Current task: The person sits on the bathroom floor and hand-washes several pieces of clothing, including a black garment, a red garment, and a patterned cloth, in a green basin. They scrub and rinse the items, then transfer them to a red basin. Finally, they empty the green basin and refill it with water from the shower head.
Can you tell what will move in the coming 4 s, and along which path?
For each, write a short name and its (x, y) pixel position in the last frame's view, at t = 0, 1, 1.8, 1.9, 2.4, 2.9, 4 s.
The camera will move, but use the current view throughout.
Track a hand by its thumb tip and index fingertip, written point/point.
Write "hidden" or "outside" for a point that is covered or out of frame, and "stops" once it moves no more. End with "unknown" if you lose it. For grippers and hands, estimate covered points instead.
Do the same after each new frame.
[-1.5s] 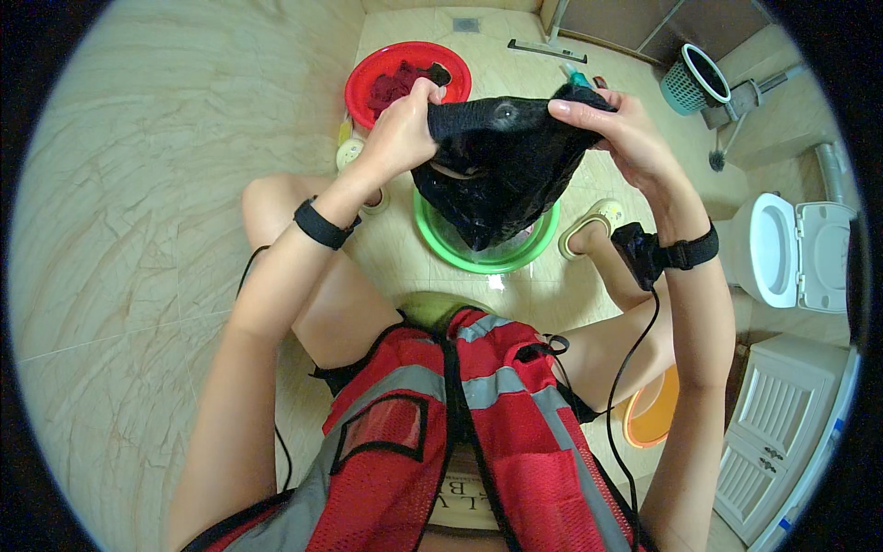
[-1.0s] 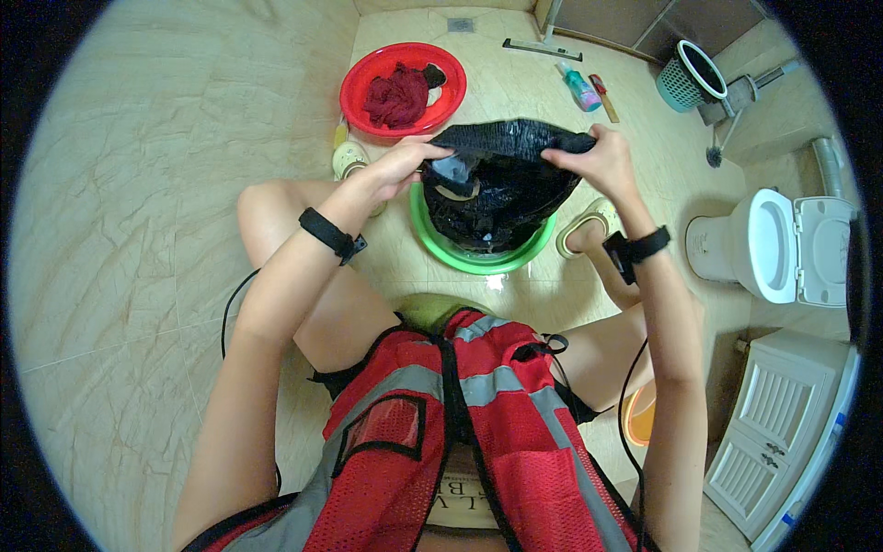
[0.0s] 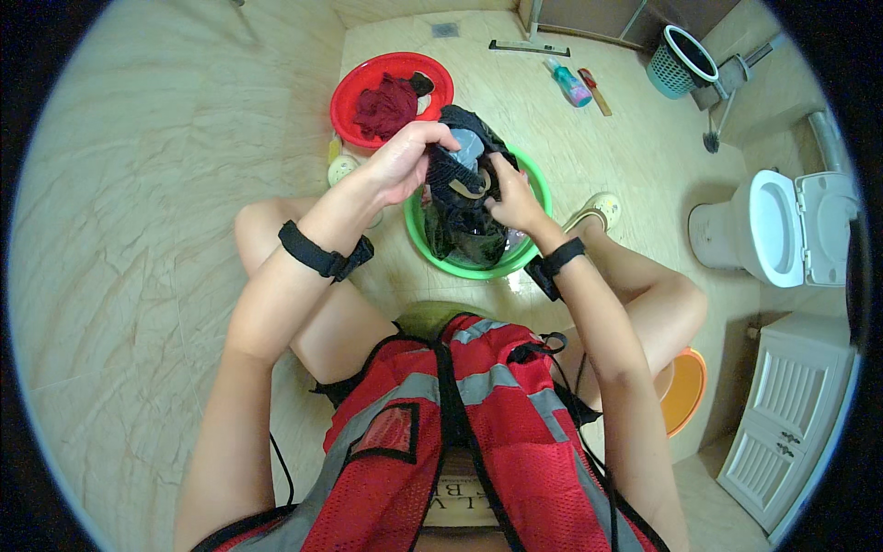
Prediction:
black shorts: (469, 186) (469, 181) (464, 243) (465, 244) (471, 256) stops
left hand: (453, 138)/(464, 138) (395, 163)/(398, 143) (439, 243)/(435, 229) (439, 251)/(439, 231) (443, 259)/(454, 240) (445, 251)/(448, 250) (454, 263)/(458, 246)
right hand: (491, 192)/(486, 164) (557, 140)/(567, 132) (502, 252)/(501, 231) (494, 263)/(493, 226) (495, 260)/(491, 234) (494, 265)/(499, 259) (484, 269)/(494, 247)

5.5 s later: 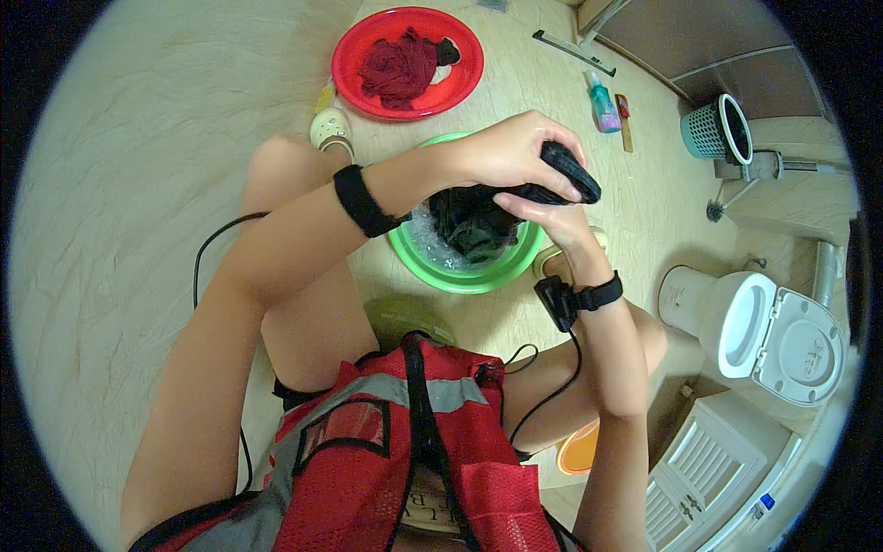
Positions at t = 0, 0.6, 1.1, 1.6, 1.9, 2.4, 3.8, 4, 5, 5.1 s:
black shorts: (499, 204) (489, 191) (481, 196) (552, 162) (554, 169) (549, 145) (590, 111) (592, 109) (571, 103) (581, 100)
left hand: (569, 199)/(574, 180) (570, 159)/(578, 147) (569, 107)/(542, 137) (559, 204)/(561, 155) (548, 225)/(547, 179) (571, 174)/(565, 143) (569, 185)/(577, 105) (574, 181)/(582, 131) (610, 118)/(588, 96) (614, 122)/(591, 91)
right hand: (503, 201)/(517, 163) (483, 161)/(483, 157) (489, 156)/(493, 152) (568, 140)/(573, 138) (546, 129)/(560, 144) (542, 110)/(552, 98) (560, 95)/(567, 88) (570, 90)/(577, 80) (524, 148)/(532, 116) (527, 137)/(537, 107)

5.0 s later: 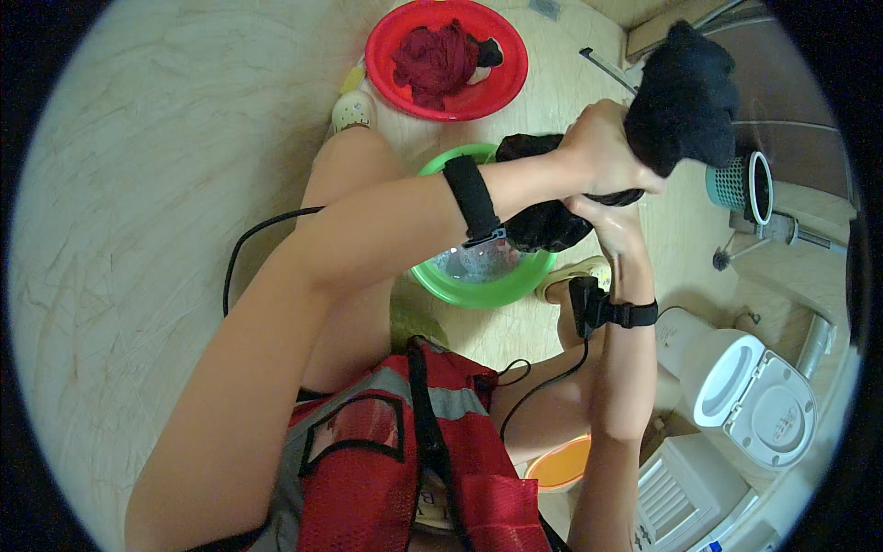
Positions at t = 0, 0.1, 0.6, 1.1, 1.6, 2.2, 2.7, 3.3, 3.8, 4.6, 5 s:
black shorts: (621, 159) (631, 157) (637, 174) (639, 164) (623, 115) (632, 104) (654, 118) (650, 120) (623, 107) (594, 93) (560, 44)
left hand: (656, 187)/(639, 154) (658, 190)/(643, 149) (641, 230)/(668, 170) (630, 208)/(622, 173) (648, 168)/(641, 104) (657, 214)/(645, 109) (609, 222)/(604, 203) (593, 207)/(615, 170) (593, 210)/(582, 184) (582, 214)/(574, 184) (570, 162)/(537, 86)
right hand: (563, 194)/(577, 158) (568, 182)/(584, 149) (628, 155)/(633, 141) (633, 161)/(646, 138) (566, 185)/(575, 156) (606, 144)/(618, 126) (632, 147)/(646, 135) (620, 154)/(635, 145) (591, 148)/(604, 149) (577, 149)/(589, 151) (571, 96)/(579, 88)

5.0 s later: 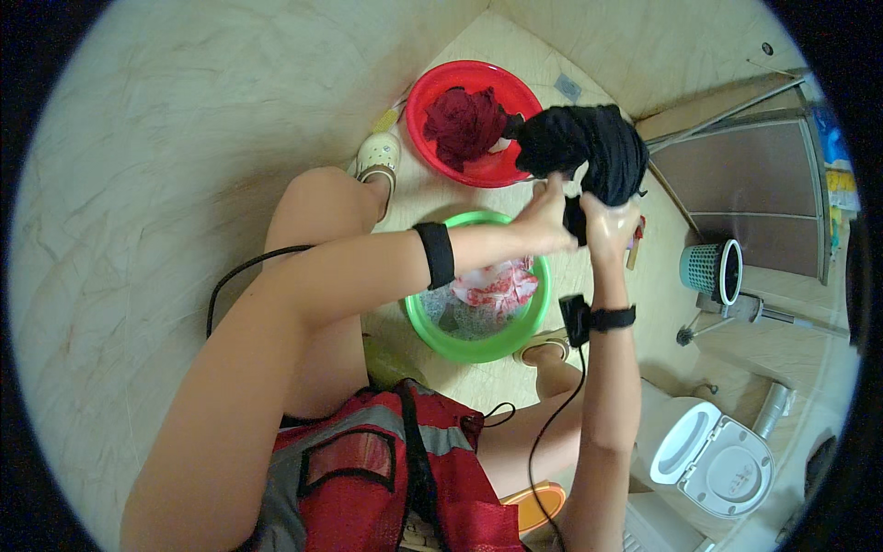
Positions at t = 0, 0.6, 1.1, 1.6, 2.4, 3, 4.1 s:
black shorts: (593, 152) (502, 117) stops
red and white patterned cloth: (494, 280) (494, 280) (486, 275) (483, 296) (634, 341) (514, 305) (501, 275)
left hand: (575, 246)/(560, 177) (552, 146)/(515, 105) (574, 245)/(573, 219) (577, 222)/(577, 212) (578, 200)/(580, 195) (540, 197)/(550, 191) unknown
right hand: (588, 193)/(595, 186) (517, 232)/(528, 235) (469, 262)/(475, 232) (464, 328)/(462, 312) (748, 388)/(761, 352) (563, 307)/(570, 309) (536, 313)/(542, 300)

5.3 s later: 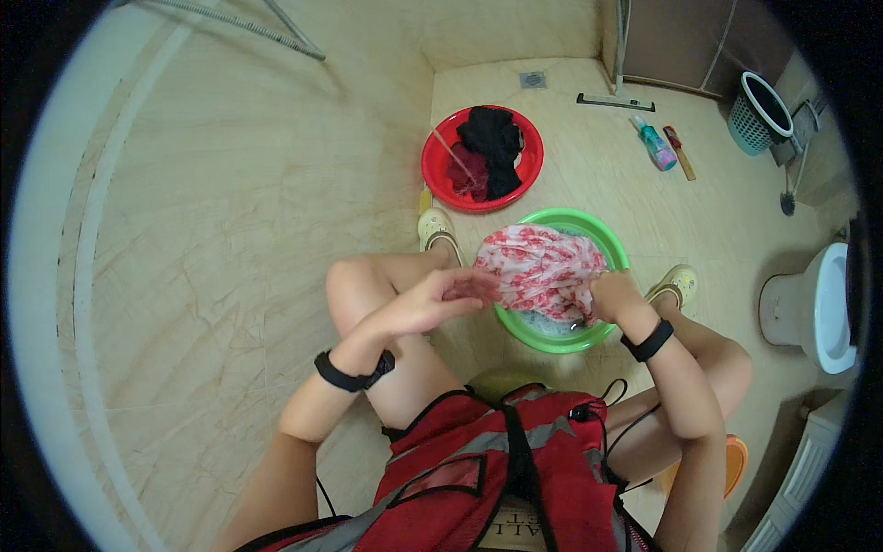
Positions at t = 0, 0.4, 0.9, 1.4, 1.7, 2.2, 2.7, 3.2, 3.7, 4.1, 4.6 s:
red and white patterned cloth: (541, 272) (535, 275) (538, 277) (541, 274) (542, 273) (541, 283) (552, 282) (553, 304) (553, 300) (564, 283) (596, 229)
left hand: (483, 304)/(502, 283) (416, 314)/(434, 293) (422, 318)/(440, 299) (462, 305)/(478, 287) (560, 261)/(563, 245) (539, 303)/(541, 271) (544, 311)/(553, 261) (540, 309)/(554, 284) (534, 297)/(533, 281) (555, 290)/(555, 248) (619, 294)/(558, 218)
right hand: (595, 303)/(597, 286) (593, 285)/(597, 269) (600, 292)/(607, 278) (610, 292)/(616, 277) (574, 287)/(583, 258) (572, 312)/(566, 287) (578, 299)/(596, 265) (572, 308)/(574, 281) (582, 307)/(587, 290) (592, 269)/(596, 261) (618, 139)/(613, 135)

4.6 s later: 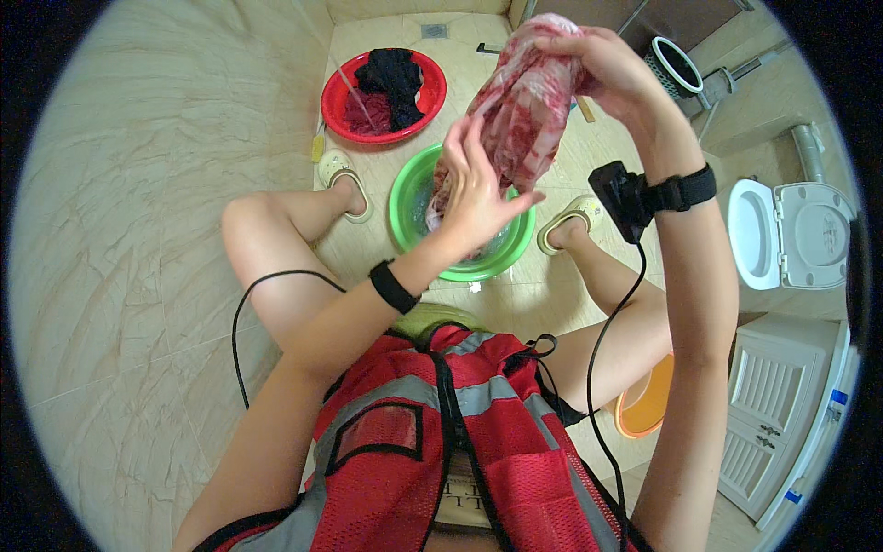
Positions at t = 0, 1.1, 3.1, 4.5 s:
red and white patterned cloth: (513, 124) (476, 175) (511, 87) (458, 226)
left hand: (538, 195)/(473, 117) (430, 152)/(425, 134) outside (445, 234)/(448, 215)
right hand: (540, 39)/(532, 40) (540, 160)/(555, 160) outside (471, 245)/(468, 234)

